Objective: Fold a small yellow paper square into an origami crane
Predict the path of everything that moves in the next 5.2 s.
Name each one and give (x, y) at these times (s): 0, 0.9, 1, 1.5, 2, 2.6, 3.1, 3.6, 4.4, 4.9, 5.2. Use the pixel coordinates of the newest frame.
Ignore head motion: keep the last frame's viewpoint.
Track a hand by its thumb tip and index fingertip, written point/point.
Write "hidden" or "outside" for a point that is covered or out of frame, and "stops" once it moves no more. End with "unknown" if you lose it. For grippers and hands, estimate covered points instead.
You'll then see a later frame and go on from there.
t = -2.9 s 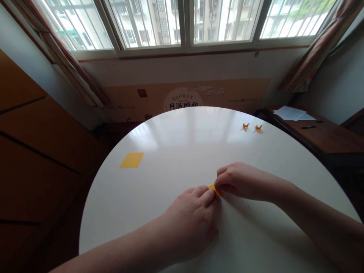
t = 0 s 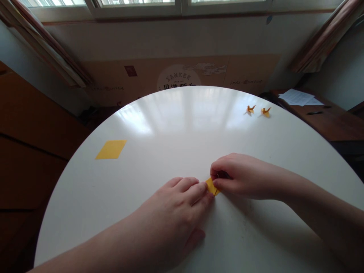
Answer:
folded yellow origami paper: (212, 187) (211, 185) (211, 184) (212, 187) (213, 185) (213, 185) (213, 184) (214, 185) (214, 181) stops
left hand: (204, 230)/(217, 199) (214, 229)/(221, 194) (215, 229)/(221, 194) (210, 241)/(218, 206) (208, 236)/(218, 201) (208, 236)/(218, 204) (210, 233)/(214, 205) (208, 211)/(216, 188) (204, 181)/(212, 185) (205, 177)/(210, 183) (198, 177)/(208, 173)
right hand: (219, 182)/(219, 188) (221, 183)/(220, 188) (220, 183)/(219, 188) (220, 184)/(218, 188) (218, 183)/(222, 184) (222, 184)/(220, 176) (215, 160)/(218, 160) (213, 156)/(216, 157) (208, 156)/(208, 154) (211, 155)/(211, 158) (218, 170)/(215, 170)

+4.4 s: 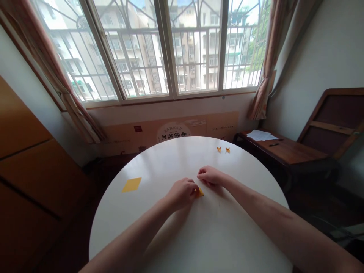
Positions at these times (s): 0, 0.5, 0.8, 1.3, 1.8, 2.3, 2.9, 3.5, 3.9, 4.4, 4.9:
left hand: (194, 193)/(199, 196) (195, 192)/(198, 196) (191, 192)/(196, 189) (192, 194)/(195, 194) (196, 198)/(197, 195) (199, 195)/(197, 195) (193, 195)/(194, 195) (194, 194)/(195, 195) (193, 193)/(196, 195) (193, 202)/(199, 203) (193, 205)/(196, 211)
right hand: (196, 179)/(197, 179) (198, 178)/(199, 182) (202, 186)/(200, 187) (203, 197)/(201, 195) (202, 192)/(200, 195) (206, 188)/(201, 191) (205, 193)/(202, 193) (202, 191)/(199, 193) (201, 192)/(199, 193) (203, 198)/(201, 202) (203, 200)/(202, 203)

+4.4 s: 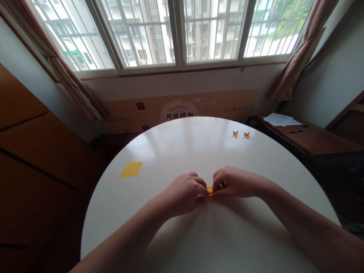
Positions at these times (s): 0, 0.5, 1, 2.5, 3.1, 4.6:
left hand: (204, 198)/(212, 200) (205, 203)/(208, 211) (207, 212)/(209, 212) (212, 217)/(219, 207) (207, 209)/(216, 202) (208, 215)/(216, 205)
right hand: (217, 195)/(215, 198) (218, 197)/(215, 201) (215, 191)/(213, 193) (213, 189)/(212, 188) (215, 191)/(212, 190) (217, 194)/(215, 198)

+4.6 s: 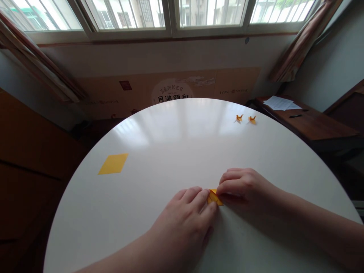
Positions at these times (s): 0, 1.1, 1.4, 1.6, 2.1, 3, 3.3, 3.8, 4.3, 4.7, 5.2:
left hand: (211, 223)/(219, 208) (211, 224)/(219, 200) (211, 222)/(219, 200) stops

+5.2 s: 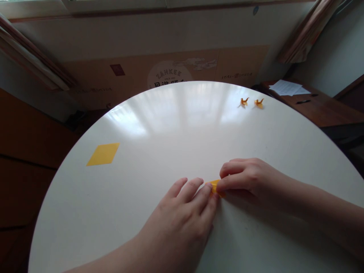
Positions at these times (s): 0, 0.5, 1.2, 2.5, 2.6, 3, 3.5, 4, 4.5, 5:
folded yellow origami paper: (215, 187) (218, 189) (216, 188) (216, 190) (216, 190) (215, 193) (215, 199) (215, 199) (214, 198) (212, 203)
left hand: (213, 219)/(220, 197) (212, 216)/(222, 198) (213, 219)/(222, 198) (212, 219)/(220, 203) (211, 220)/(218, 203) (199, 193)/(200, 191) (181, 156)/(183, 162) (185, 150)/(180, 146) (187, 160)/(179, 168) (187, 163)/(182, 169)
right hand: (224, 188)/(217, 196) (225, 188)/(223, 195) (225, 189)/(215, 192) (231, 195)/(229, 201) (229, 194)/(229, 199) (221, 193)/(219, 187) (217, 189)/(212, 182) (210, 178)/(208, 174) (220, 187)/(216, 188) (219, 200)/(217, 199)

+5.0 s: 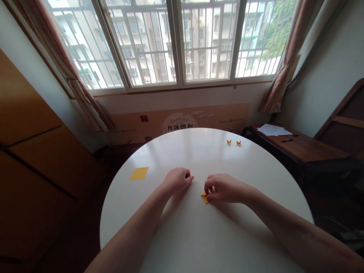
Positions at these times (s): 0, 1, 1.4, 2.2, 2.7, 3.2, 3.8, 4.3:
folded yellow origami paper: (205, 198) (203, 175) (203, 172) (204, 172) (204, 175) (203, 174) (206, 174) (203, 167)
left hand: (192, 177)/(189, 182) (201, 173)/(200, 180) (199, 171)/(200, 178) (202, 172)/(202, 177) (203, 176)/(202, 178) (199, 176)/(200, 177) (204, 173)/(201, 175) (205, 168)/(205, 174)
right hand: (210, 197)/(209, 197) (205, 174)/(203, 174) (204, 169)/(204, 173) (204, 173)/(205, 175) (203, 174)/(203, 176) (203, 173)/(203, 175) (206, 171)/(206, 173) (203, 169)/(204, 170)

